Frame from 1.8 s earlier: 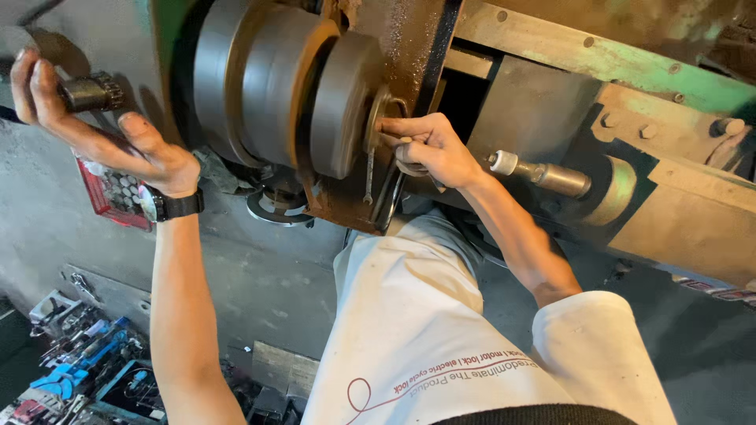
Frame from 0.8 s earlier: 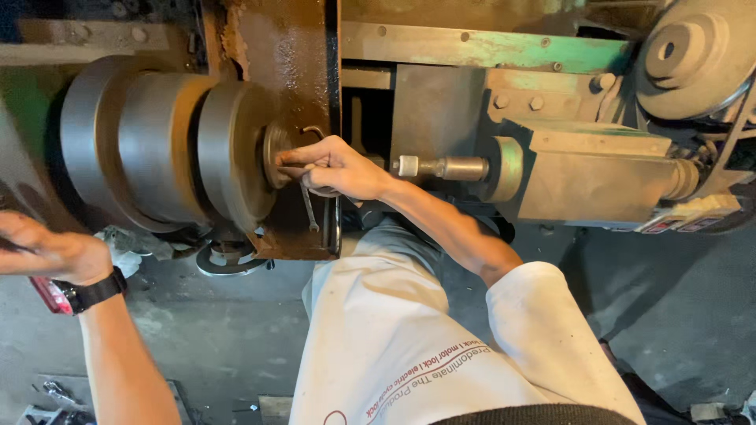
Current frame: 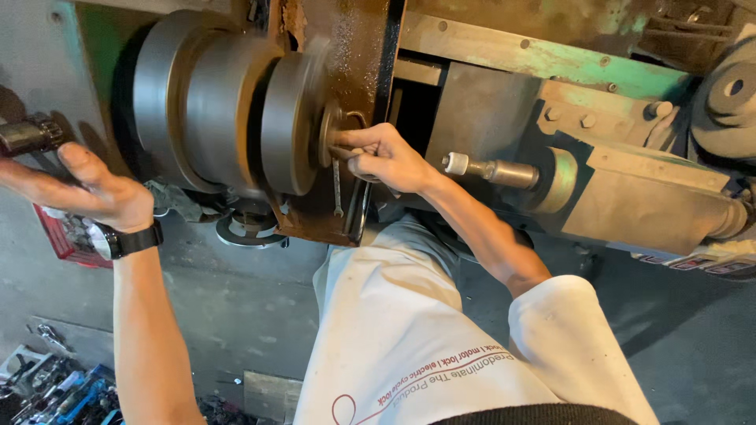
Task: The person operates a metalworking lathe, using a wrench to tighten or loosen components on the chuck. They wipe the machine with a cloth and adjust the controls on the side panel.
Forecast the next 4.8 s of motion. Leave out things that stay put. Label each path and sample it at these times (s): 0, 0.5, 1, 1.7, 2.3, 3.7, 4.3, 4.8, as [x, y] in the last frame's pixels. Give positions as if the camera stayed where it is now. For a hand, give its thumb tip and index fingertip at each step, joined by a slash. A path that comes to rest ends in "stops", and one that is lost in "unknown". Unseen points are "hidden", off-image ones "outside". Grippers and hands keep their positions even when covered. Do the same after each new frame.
slim dark hand file: [352, 155] [357, 154] [364, 154] [359, 152] [360, 153] [355, 156] [361, 157] [415, 239]
left hand: [68, 154]/outside [70, 152]/outside [68, 156]/outside [65, 150]/outside [69, 152]/outside [42, 160]/outside [60, 154]/outside [235, 257]/[202, 263]
right hand: [351, 165]/[320, 146] [352, 165]/[320, 141] [357, 164]/[329, 140] [353, 163]/[327, 141] [353, 167]/[327, 148] [347, 163]/[314, 142] [358, 165]/[325, 142] [421, 233]/[406, 221]

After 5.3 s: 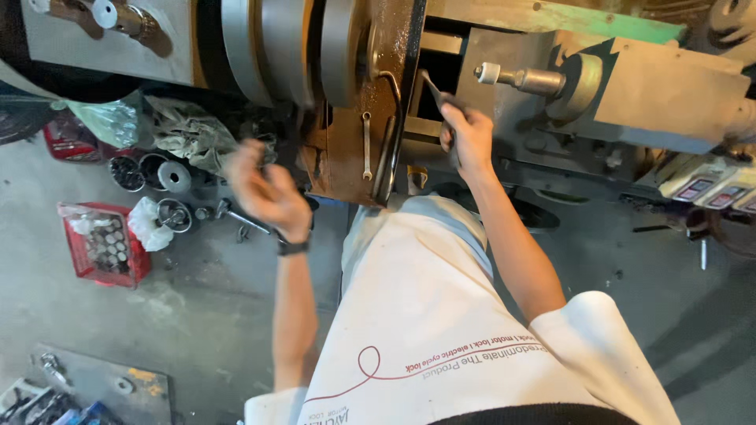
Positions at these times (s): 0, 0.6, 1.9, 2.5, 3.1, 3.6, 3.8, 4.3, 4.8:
slim dark hand file: [444, 106] [404, 70] [396, 93] [392, 85] [392, 85] [388, 81] stops
left hand: [271, 164]/[251, 150] [139, 50]/outside [92, 95]/[52, 72] [114, 52]/[64, 12] [124, 39]/outside [122, 40]/outside [123, 32]/outside stops
right hand: [444, 109]/[442, 99] [397, 69]/[387, 61] [387, 94]/[359, 73] [387, 88]/[361, 79] [389, 89]/[357, 70] [390, 89]/[362, 76] [388, 88]/[361, 74] [390, 91]/[362, 81] [388, 90]/[359, 76]

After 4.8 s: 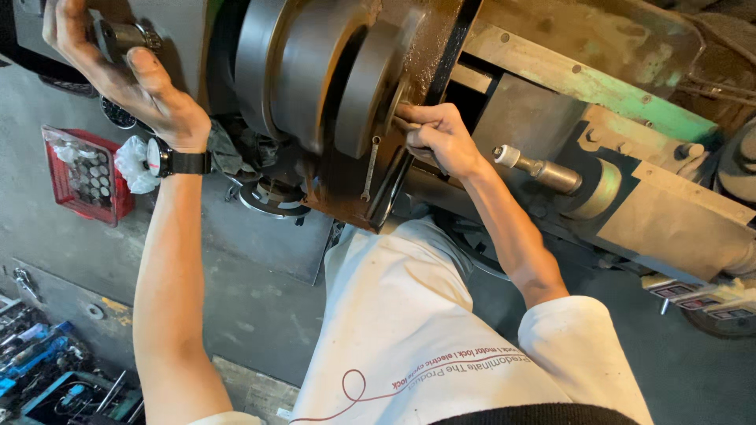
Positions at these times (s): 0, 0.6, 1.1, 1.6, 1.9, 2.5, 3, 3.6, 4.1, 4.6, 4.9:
left hand: [137, 71]/[75, 5] [140, 69]/[82, 2] [141, 68]/[77, 1] [138, 69]/[90, 12] [141, 66]/[85, 3] [144, 64]/[87, 1] [152, 56]/[89, 4] [147, 50]/[90, 1] [147, 50]/[88, 1] [153, 38]/[96, 3] [148, 41]/outside
right hand: [411, 143]/[384, 122] [414, 145]/[388, 118] [415, 146]/[385, 117] [416, 146]/[386, 120] [415, 147]/[389, 127] [409, 143]/[415, 140] [411, 140]/[385, 119] [416, 143]/[384, 114] [413, 141]/[415, 140] [415, 140]/[393, 129] [414, 142]/[390, 124]

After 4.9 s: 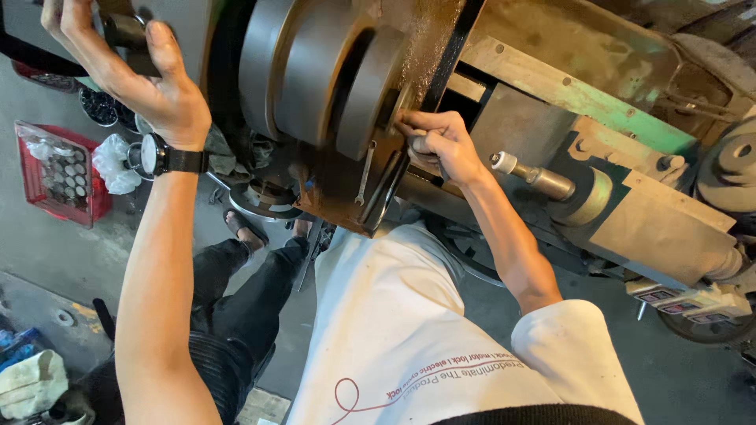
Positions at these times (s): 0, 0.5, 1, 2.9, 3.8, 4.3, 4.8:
slim dark hand file: [418, 135] [419, 131] [419, 132] [646, 314] [433, 259] hidden hidden
olive-grey cloth rag: [232, 146] [232, 146] [232, 146] [232, 146] [196, 134] [350, 319] [436, 295]
left hand: [152, 36]/outside [158, 28]/outside [165, 39]/outside outside/[157, 3] [181, 154]/[162, 145] [332, 339]/[316, 311] [412, 304]/[437, 300]
right hand: [414, 147]/[390, 128] [415, 145]/[388, 126] [418, 148]/[387, 121] [644, 321]/[635, 319] [420, 257]/[415, 251] [380, 326]/[376, 258] [487, 313]/[488, 314]

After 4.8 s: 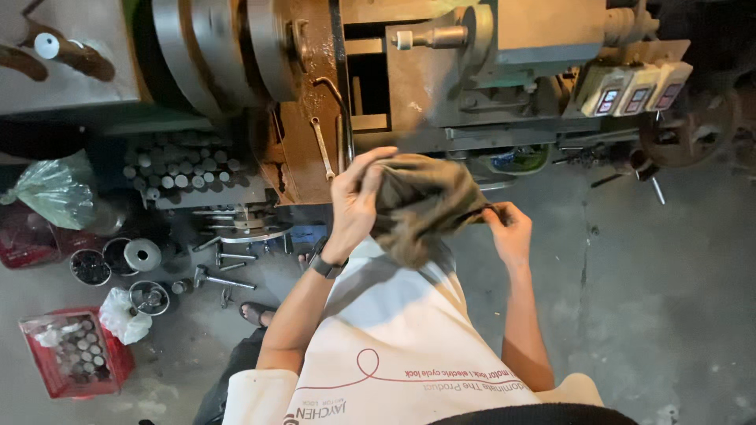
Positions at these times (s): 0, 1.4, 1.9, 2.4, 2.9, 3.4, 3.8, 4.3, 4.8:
large round steel lathe chuck: [227, 50] [228, 35] [224, 48] [222, 28] [218, 32] [225, 38] [220, 42] stops
olive-grey cloth rag: [423, 203] [349, 107] [352, 114] [352, 113] [355, 106] [351, 113] [351, 114] [350, 115] [414, 152]
left hand: [377, 163]/[393, 147] outside [207, 104]/[169, 94] outside [185, 70]/[147, 51] outside [214, 116]/[188, 108] [307, 192]/[303, 179] [373, 217]/[356, 178]
right hand: [485, 212]/[486, 211] [326, 76]/[325, 13] [322, 68]/[307, 35] [322, 66]/[304, 38] [341, 74]/[332, 11] [326, 61]/[309, 33] [327, 59]/[309, 36] [328, 61]/[310, 37] [432, 138]/[392, 79]

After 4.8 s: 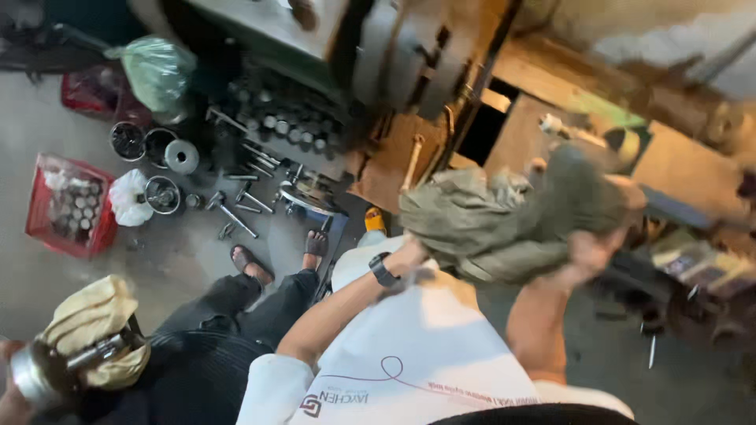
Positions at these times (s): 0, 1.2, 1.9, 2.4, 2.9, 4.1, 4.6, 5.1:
olive-grey cloth rag: [508, 218] [259, 87] [260, 115] [260, 115] [260, 115] hidden hidden hidden
small steel roller bearing: outside outside [294, 4] [434, 168] [451, 183] [472, 100] [470, 79] [471, 77]
left hand: [441, 253]/[443, 211] [294, 124]/[251, 104] outside [436, 183]/[443, 148] [452, 195]/[460, 161] [407, 8]/outside [404, 5]/outside [399, 6]/outside

